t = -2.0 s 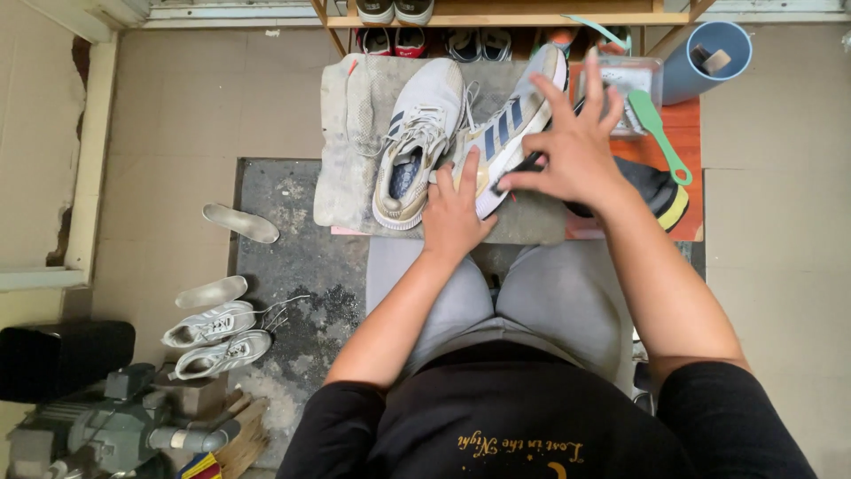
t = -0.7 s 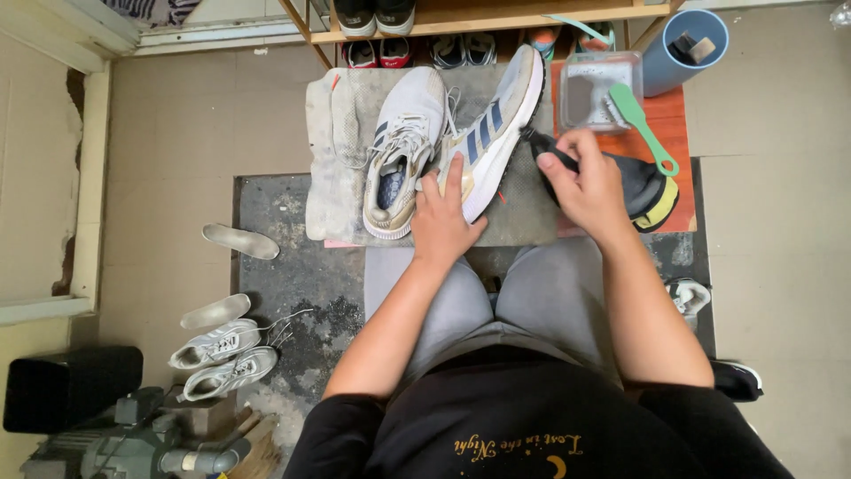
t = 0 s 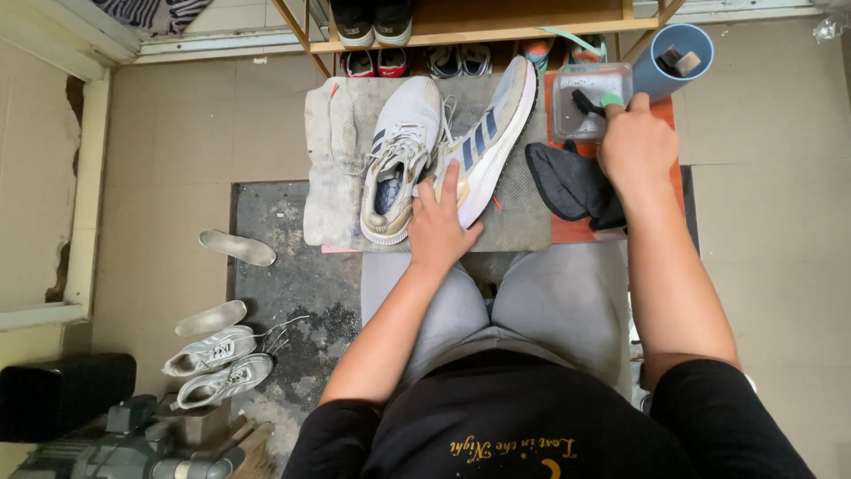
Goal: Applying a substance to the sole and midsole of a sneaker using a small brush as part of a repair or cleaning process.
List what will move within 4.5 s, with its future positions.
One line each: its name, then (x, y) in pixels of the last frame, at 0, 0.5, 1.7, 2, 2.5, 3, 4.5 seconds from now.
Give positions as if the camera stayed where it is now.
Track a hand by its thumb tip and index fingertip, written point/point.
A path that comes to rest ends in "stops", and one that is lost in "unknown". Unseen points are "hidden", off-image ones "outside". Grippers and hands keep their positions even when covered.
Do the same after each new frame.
small black brush: (614, 121) (612, 112) (542, 159) (540, 146) (521, 164) (549, 123) (532, 140)
green scrub brush: (628, 116) (607, 112) stops
right hand: (617, 133)/(610, 118) (617, 125)/(616, 103) (531, 158)/(535, 152) (509, 154)/(544, 144) (484, 181)/(520, 174) (514, 123)/(550, 126) (487, 135)/(517, 138)

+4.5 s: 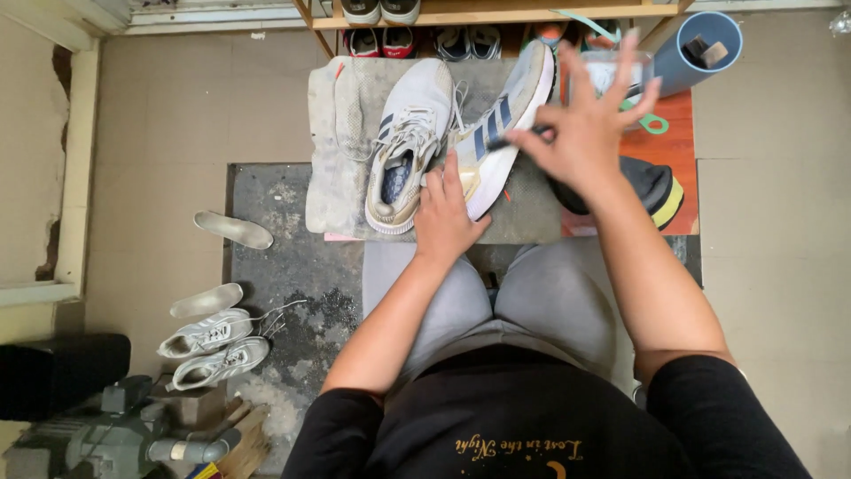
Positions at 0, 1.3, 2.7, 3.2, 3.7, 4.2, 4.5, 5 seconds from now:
small black brush: (551, 132) (564, 94) (517, 144) (523, 168) (538, 163) (553, 162) (538, 175) (563, 171)
white sneaker with blue stripes: (500, 128) (500, 128) (498, 127) (512, 131) stops
left hand: (490, 220)/(450, 153) (490, 218)/(450, 154) (486, 213)/(437, 158) (496, 204)/(457, 193) (492, 227)/(454, 172) stops
right hand: (504, 126)/(534, 129) (525, 104)/(553, 97) (474, 163)/(508, 145) (477, 195)/(512, 184) (485, 180)/(520, 171) (501, 157)/(544, 172) (481, 187)/(523, 189) (505, 175)/(548, 183)

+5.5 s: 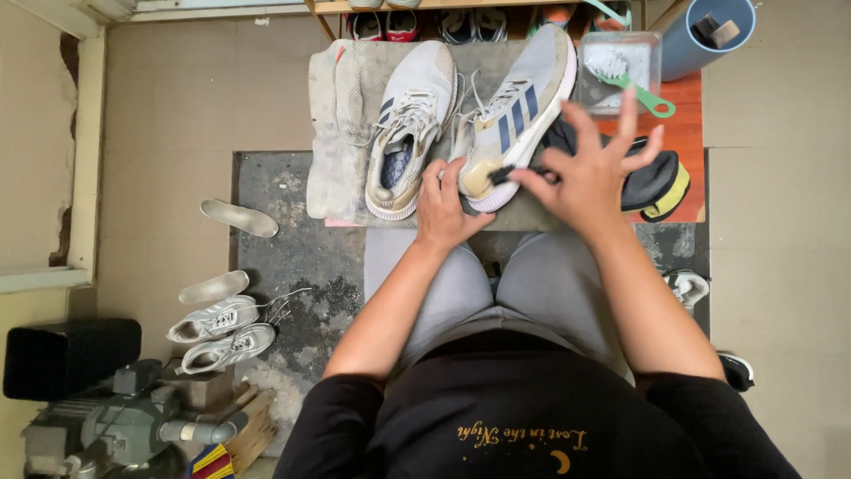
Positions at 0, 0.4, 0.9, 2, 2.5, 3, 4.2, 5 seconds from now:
small black brush: (564, 165) (609, 156) (566, 183) (545, 186) (567, 165) (553, 172) (547, 177) (530, 158)
white sneaker with blue stripes: (516, 116) (507, 113) (505, 116) stops
left hand: (490, 213)/(458, 161) (488, 207)/(447, 157) (494, 203)/(462, 147) stops
right hand: (512, 172)/(548, 174) (590, 148)/(597, 154) (548, 184)/(542, 170) (508, 202)/(511, 201) (516, 184)/(524, 182) (515, 190)/(520, 192) (506, 196)/(512, 196) (491, 176)/(502, 181)

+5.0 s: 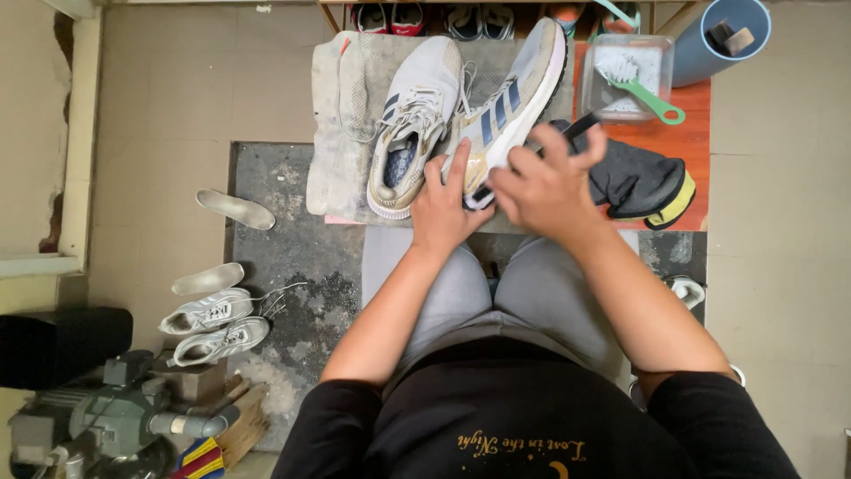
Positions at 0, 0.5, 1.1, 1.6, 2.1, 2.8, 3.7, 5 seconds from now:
small black brush: (536, 158) (546, 144) (563, 146) (544, 165) (559, 141) (565, 143) (579, 126) (554, 140)
right hand: (496, 176)/(506, 181) (501, 159)/(515, 167) (518, 151)/(531, 164) (500, 168)/(513, 180) (510, 154)/(527, 167) (514, 161)/(530, 164) (532, 145)/(547, 146) (507, 171)/(537, 167)

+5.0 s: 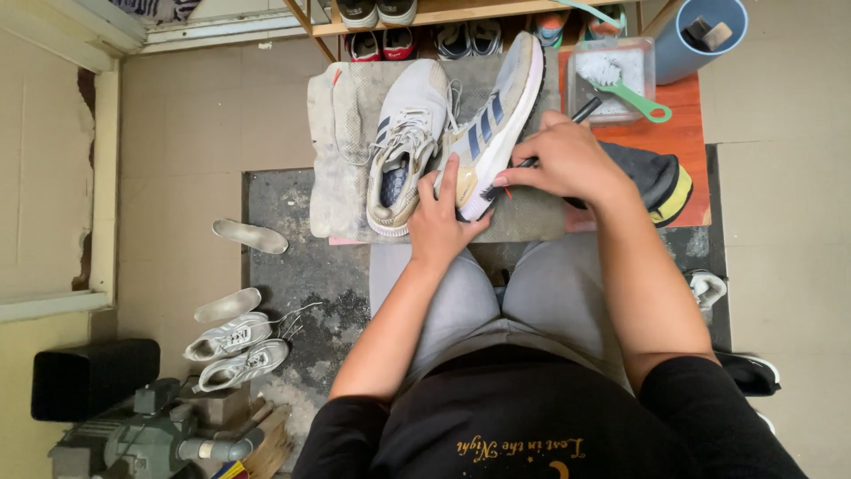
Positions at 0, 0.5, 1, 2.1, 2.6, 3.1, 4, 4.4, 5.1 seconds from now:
small black brush: (543, 148) (536, 138) (559, 121) (568, 124) (568, 118) (566, 117) (577, 103) (563, 117) (585, 98)
right hand: (499, 182)/(529, 176) (488, 178)/(512, 166) (502, 157)/(528, 143) (512, 149)/(539, 146) (514, 142)/(541, 144) (512, 142)/(536, 146) (519, 114)/(545, 121) (511, 133)/(542, 146) (526, 107)/(550, 110)

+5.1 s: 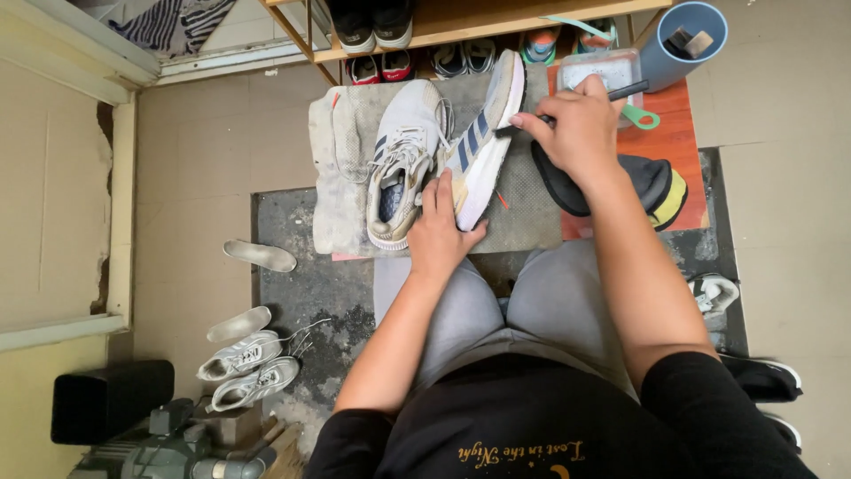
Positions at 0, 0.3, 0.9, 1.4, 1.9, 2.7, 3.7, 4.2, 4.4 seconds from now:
small black brush: (572, 109) (565, 111) (569, 115) (565, 127) (551, 139) (550, 132) (555, 134) (545, 145) (564, 123)
right hand: (515, 121)/(539, 122) (508, 126)/(533, 126) (511, 127)/(538, 128) (511, 142)/(537, 148) (505, 157)/(527, 159) (499, 151)/(520, 153) (506, 154)/(528, 158) (501, 154)/(523, 160) (510, 130)/(530, 137)

